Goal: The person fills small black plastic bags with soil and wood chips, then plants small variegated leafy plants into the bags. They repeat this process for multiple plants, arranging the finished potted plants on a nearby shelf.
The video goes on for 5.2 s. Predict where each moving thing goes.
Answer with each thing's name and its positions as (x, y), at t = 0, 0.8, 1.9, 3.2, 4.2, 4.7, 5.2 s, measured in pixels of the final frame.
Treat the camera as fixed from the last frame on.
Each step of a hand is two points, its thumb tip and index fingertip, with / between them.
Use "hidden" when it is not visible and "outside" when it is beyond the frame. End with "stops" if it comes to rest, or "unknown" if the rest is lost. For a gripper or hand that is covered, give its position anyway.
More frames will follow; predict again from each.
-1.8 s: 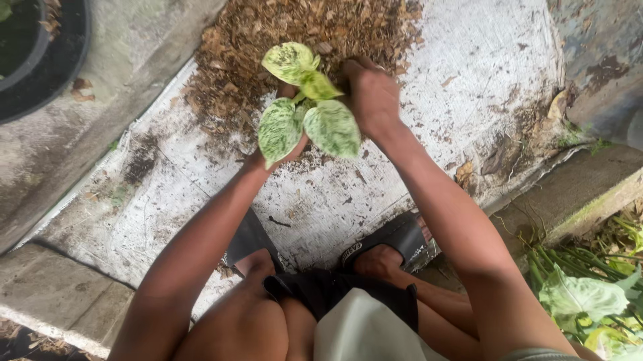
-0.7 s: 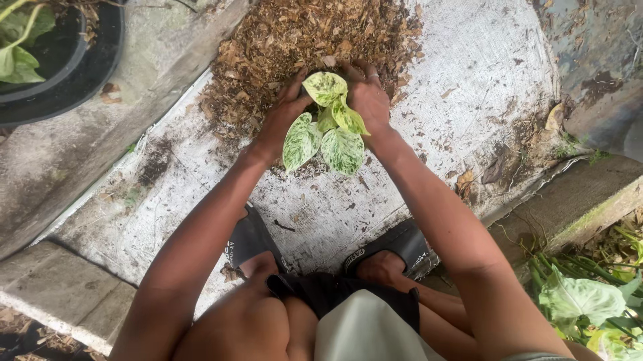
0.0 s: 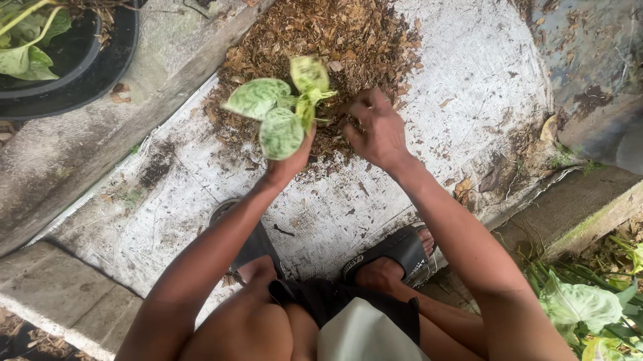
variegated plant in a black bag: (291, 110) (286, 112) (283, 97) (285, 107) (289, 101) (294, 107) (296, 105)
left hand: (315, 124)/(312, 111) (302, 128)/(305, 125) (314, 132)/(259, 105) (318, 130)/(291, 100) (312, 138)/(294, 111) (315, 140)/(311, 128) (315, 140)/(300, 108)
right hand: (347, 121)/(344, 103) (330, 151)/(325, 132) (340, 119)/(324, 88) (338, 120)/(322, 101) (332, 133)/(327, 114) (335, 121)/(329, 99) (325, 112)/(327, 96)

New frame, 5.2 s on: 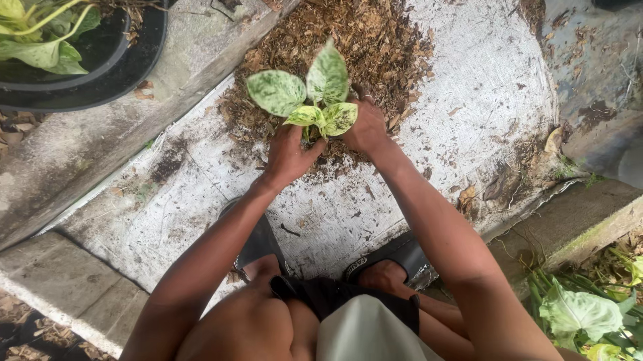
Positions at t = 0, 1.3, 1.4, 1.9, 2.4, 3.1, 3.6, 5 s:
variegated plant in a black bag: (308, 105) (305, 106) (305, 116) (312, 125) (311, 119) (335, 94) (400, 110) (322, 126)
left hand: (326, 140)/(313, 108) (333, 149)/(326, 122) (334, 155)/(324, 116) (335, 158)/(331, 138) (329, 152)/(325, 129) (276, 116)/(293, 99) (352, 84)/(380, 91) (308, 128)/(323, 102)
right hand: (336, 113)/(339, 98) (345, 133)/(339, 107) (341, 124)/(334, 106) (330, 106)/(333, 78) (327, 125)/(330, 101) (364, 107)/(355, 111) (438, 133)/(429, 132) (360, 125)/(358, 108)

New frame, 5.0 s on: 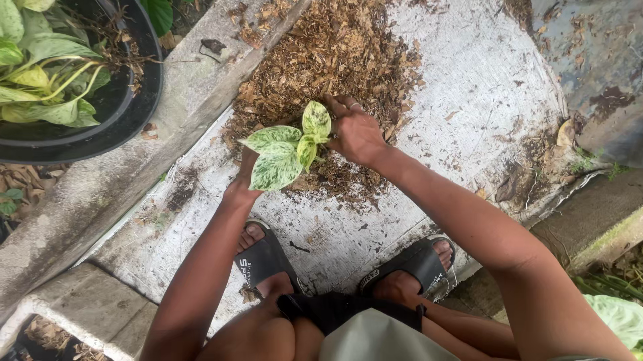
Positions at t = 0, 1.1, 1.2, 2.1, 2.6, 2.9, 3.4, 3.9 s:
variegated plant in a black bag: (291, 148) (288, 130) (287, 132) (276, 134) (278, 142) (299, 144) (278, 153) (272, 155)
left hand: (270, 154)/(287, 127) (283, 129)/(288, 120) (282, 128)/(287, 119) (285, 130)/(288, 117) (290, 131)/(291, 115) (292, 138)/(287, 122) (301, 181)/(280, 117) (289, 163)/(292, 134)
right hand: (331, 143)/(328, 127) (320, 172)/(327, 149) (326, 188)/(319, 158) (312, 161)/(313, 153) (304, 168)/(307, 151) (318, 167)/(332, 159) (327, 142)/(328, 131) (327, 131)/(322, 121)

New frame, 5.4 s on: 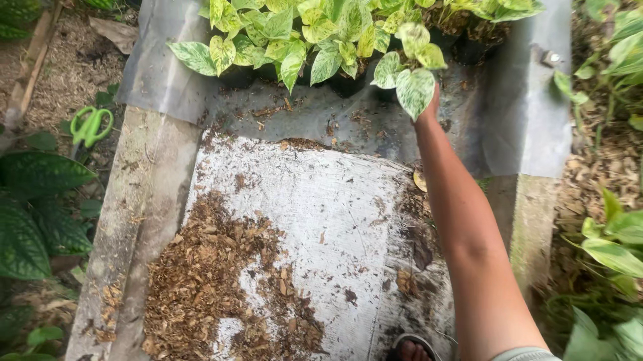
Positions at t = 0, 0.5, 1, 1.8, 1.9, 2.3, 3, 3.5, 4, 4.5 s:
variegated plant in a black bag: (412, 74) (402, 64) (379, 77) stops
right hand: (424, 69)/(414, 66) (418, 68)/(410, 62) (271, 284)/(274, 234) outside/(237, 334) outside/(266, 357) outside outside outside outside outside

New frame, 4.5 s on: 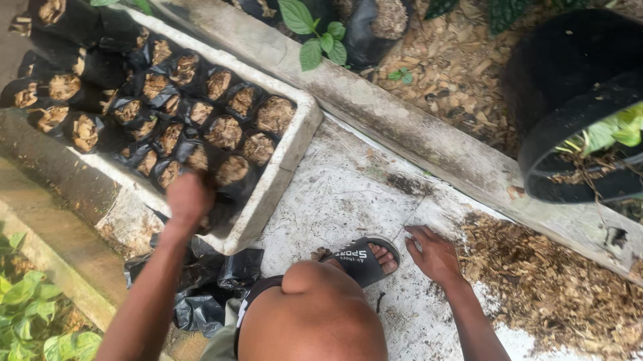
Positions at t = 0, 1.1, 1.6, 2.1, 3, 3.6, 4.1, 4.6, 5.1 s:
small black bag of wood chips: (233, 174) (498, 266) (529, 329) (507, 316) (499, 317) (492, 310) (484, 309) (489, 314) (488, 307)
small black bag of wood chips: (196, 158) (489, 210) stops
left hand: (212, 178)/(206, 182) (479, 251)/(481, 241) (466, 320)/(513, 292) (465, 323)/(520, 299) (464, 320)/(522, 290) (459, 313)/(520, 284) (457, 310)/(518, 284) (455, 307)/(508, 279) (455, 298)/(504, 269)
right hand: (409, 240)/(408, 228) (485, 277)/(489, 272) (533, 356)/(563, 359) (478, 326)/(481, 323) (489, 326)/(488, 328) (482, 322)/(475, 320) (471, 316)/(477, 320) (536, 336)/(532, 324) (484, 315)/(486, 315)

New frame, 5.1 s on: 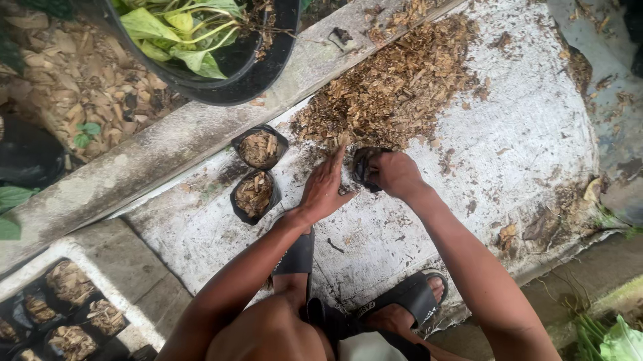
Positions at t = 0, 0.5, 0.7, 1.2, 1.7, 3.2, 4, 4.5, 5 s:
small black bag of wood chips: (371, 168) (377, 170) (373, 168) (372, 168) (376, 177) (376, 177) (376, 177) (376, 177) (378, 182)
yellow-green leafy cutting: hidden hidden hidden (183, 25) (268, 8) (250, 156) (327, 165) (418, 161) (385, 145)
green variegated vine cutting: hidden hidden hidden hidden hidden (330, 135) (235, 45) stops
left hand: (354, 192)/(339, 142) (336, 163)/(334, 138) (282, 114)/(284, 96) (241, 33)/(244, 16) (282, 47)/(298, 14) (270, 224)/(256, 211) (270, 194)/(268, 188) (351, 170)/(357, 163) (364, 195)/(363, 173)
right hand: (376, 176)/(378, 171) (391, 168)/(383, 165) (380, 181)/(376, 180) (371, 177)/(375, 172) (384, 154)/(378, 151) (362, 117)/(341, 125) (297, 37)/(293, 11) (382, 189)/(386, 152) (389, 179)/(392, 163)

